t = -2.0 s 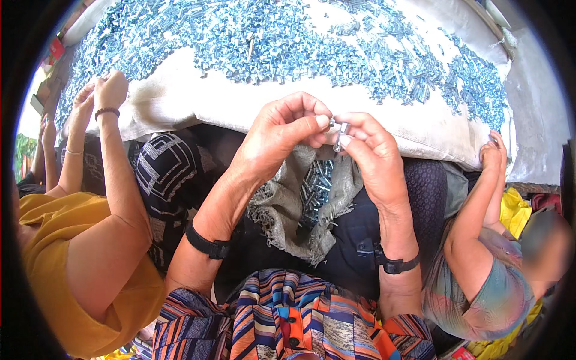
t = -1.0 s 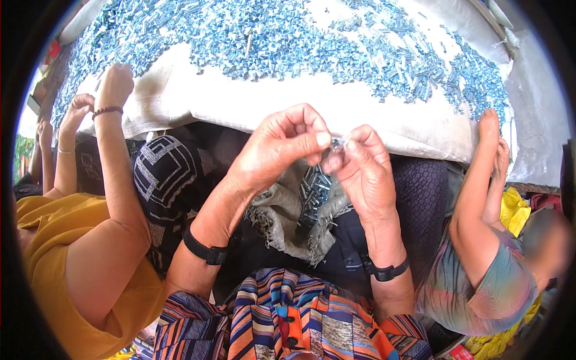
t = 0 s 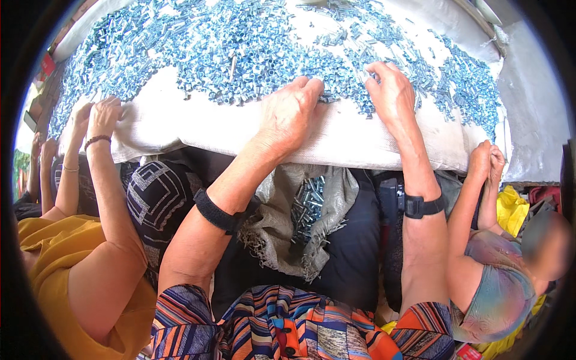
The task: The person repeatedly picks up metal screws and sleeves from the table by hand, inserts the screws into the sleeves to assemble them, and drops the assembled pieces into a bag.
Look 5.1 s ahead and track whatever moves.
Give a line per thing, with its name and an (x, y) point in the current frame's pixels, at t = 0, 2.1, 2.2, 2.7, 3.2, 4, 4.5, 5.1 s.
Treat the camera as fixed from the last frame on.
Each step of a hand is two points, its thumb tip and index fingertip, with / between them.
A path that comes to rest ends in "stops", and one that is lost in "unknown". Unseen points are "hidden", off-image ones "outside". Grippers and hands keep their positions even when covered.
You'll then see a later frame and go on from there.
metal sleeve: (370, 76) (328, 154) (330, 158) (335, 166) (328, 163) (328, 177) (330, 178) (329, 188)
small metal screw: hidden (318, 153) (321, 158) (329, 165) (319, 162) (318, 178) (322, 178) (321, 187)
left hand: (319, 106)/(314, 96) (312, 145)/(311, 150) (315, 152)/(316, 153) (323, 162)/(328, 162) (313, 161)/(316, 157) (315, 178)/(315, 177) (319, 178)/(319, 177) (299, 160)/(297, 160)
right hand: (371, 80)/(371, 72) (343, 153)/(342, 154) (344, 157)/(341, 159) (348, 164)/(344, 166) (344, 167)/(343, 166) (339, 179)/(339, 178) (344, 178)/(340, 178) (345, 182)/(341, 186)

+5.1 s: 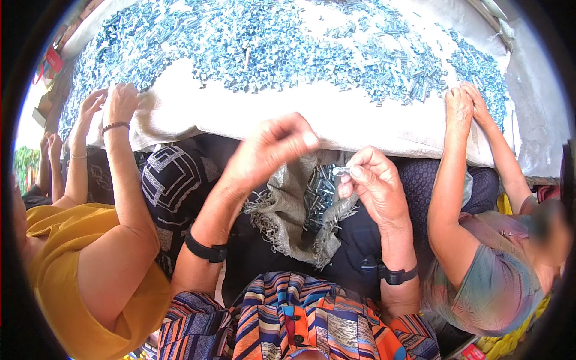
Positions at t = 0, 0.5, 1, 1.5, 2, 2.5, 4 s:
metal sleeve: hidden (389, 72) (389, 69) (358, 115) (347, 128) (342, 172) hidden
small metal screw: hidden hidden hidden (321, 110) (335, 125) (337, 173) hidden
bunch of metal sleeves: hidden hidden hidden (374, 22) (374, 22) (374, 22) (361, 12)
left hand: (314, 143)/(311, 144) (279, 98)/(277, 94) (278, 93)/(277, 87) (317, 111)/(319, 106) (329, 126)/(329, 122) (338, 179)/(331, 170) (316, 118)/(312, 109)
right hand: (358, 166)/(354, 169) (388, 78)/(388, 75) (388, 70)/(390, 72) (376, 118)/(372, 114) (363, 130)/(362, 127) (355, 168)/(349, 166) (361, 10)/(365, 2)

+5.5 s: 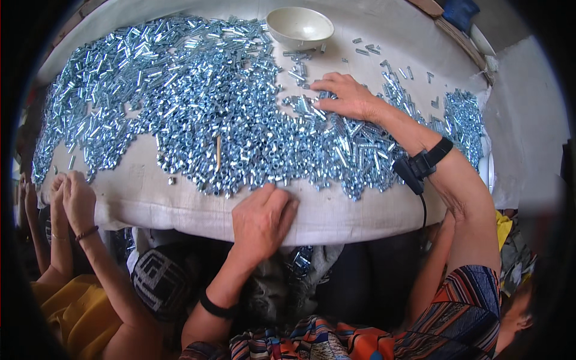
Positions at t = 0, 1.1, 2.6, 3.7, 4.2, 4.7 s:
bunch of metal sleeves: (328, 110) (296, 104) hidden hidden hidden hidden
metal sleeve: hidden hidden (300, 125) (342, 222) (334, 230) (316, 248)
small metal screw: hidden hidden hidden hidden (290, 209) (306, 249)
left hand: (292, 205)/(286, 204) (293, 203)/(283, 206) (291, 199)/(284, 198) (292, 188)/(286, 182) (286, 209)/(284, 206) (301, 251)/(307, 241)
right hand: (319, 105)/(315, 88) (277, 104)/(282, 80) (308, 124)/(310, 120) (347, 225)/(347, 224) (344, 233)/(341, 229) (329, 252)/(327, 250)

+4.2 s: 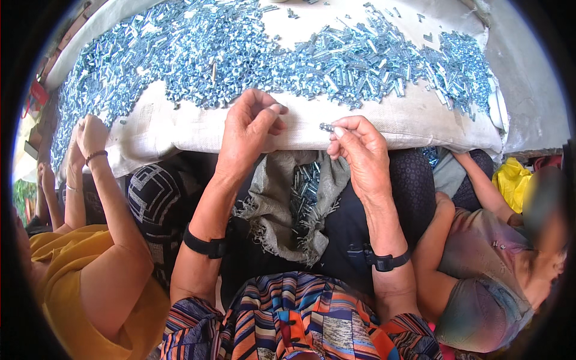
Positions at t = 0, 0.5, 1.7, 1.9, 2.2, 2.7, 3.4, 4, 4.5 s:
metal sleeve: (328, 128) (308, 142) hidden hidden hidden hidden hidden hidden hidden
small metal screw: (281, 110) (296, 142) hidden hidden hidden hidden hidden hidden hidden
metal sleeve: hidden hidden (340, 83) (330, 78) (337, 97) (310, 153) (308, 159) (304, 168) (305, 166)
small metal screw: hidden hidden (247, 121) (243, 116) (260, 127) (300, 151) (299, 158) (296, 169) (296, 165)
left hand: (276, 109)/(275, 108) (290, 142)/(298, 135) (254, 125)/(247, 118) (248, 120)/(241, 116) (246, 120)/(247, 119) (299, 159)/(308, 145) (290, 157)/(297, 151) (290, 168)/(293, 167) (287, 162)/(295, 160)
right hand: (340, 131)/(336, 128) (323, 146)/(321, 144) (339, 85)/(345, 81) (331, 82)/(336, 77) (336, 104)/(337, 100) (321, 155)/(319, 152) (322, 157)/(320, 159) (319, 164)/(315, 170) (321, 163)/(317, 167)

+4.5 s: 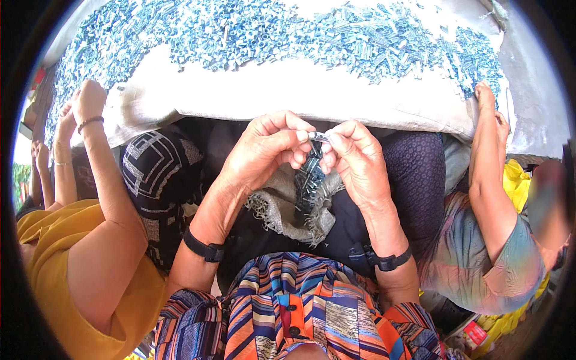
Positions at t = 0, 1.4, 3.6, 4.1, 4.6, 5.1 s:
woven sack: (292, 200) (292, 200) (292, 200) (297, 186) (298, 184) (297, 181)
metal sleeve: hidden (333, 41) (322, 150) hidden hidden hidden
left hand: (302, 130)/(310, 130) (309, 65)/(306, 59) (312, 156)/(309, 147) (293, 211)/(293, 200) (288, 206)/(282, 199) (286, 206)/(277, 203)
right hand: (337, 135)/(332, 139) (334, 44)/(341, 39) (334, 153)/(331, 151) (339, 194)/(339, 195) (322, 183)/(317, 180) (325, 185)/(312, 171)

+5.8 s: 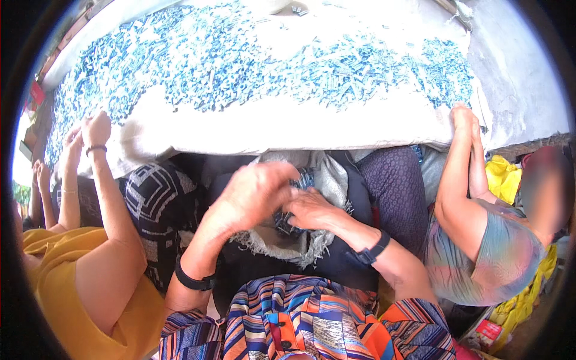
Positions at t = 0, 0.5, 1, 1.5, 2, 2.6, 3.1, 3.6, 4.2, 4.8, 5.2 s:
metal sleeve: hidden hidden (346, 88) (335, 106) (318, 112) (317, 112) (319, 109) (316, 129) (308, 181) hidden hidden
small metal screw: hidden hidden hidden hidden hidden hidden hidden (304, 129) (300, 183) hidden hidden
left hand: (289, 192)/(290, 178) (282, 104)/(279, 97) (290, 103)/(289, 97) (287, 102)/(282, 98) (291, 101)/(286, 96) (290, 99)/(285, 98) (288, 99)/(284, 97) (298, 130)/(300, 125) (299, 183)/(299, 178) (306, 107)/(295, 102) (301, 101)/(294, 96)
right hand: (293, 220)/(289, 214) (341, 73)/(346, 68) (359, 90)/(356, 89) (350, 106)/(343, 98) (328, 110)/(326, 106) (327, 111)/(327, 108) (330, 109)/(329, 105) (332, 126)/(324, 127) (318, 170)/(311, 175) (342, 82)/(342, 79) (328, 86)/(330, 75)

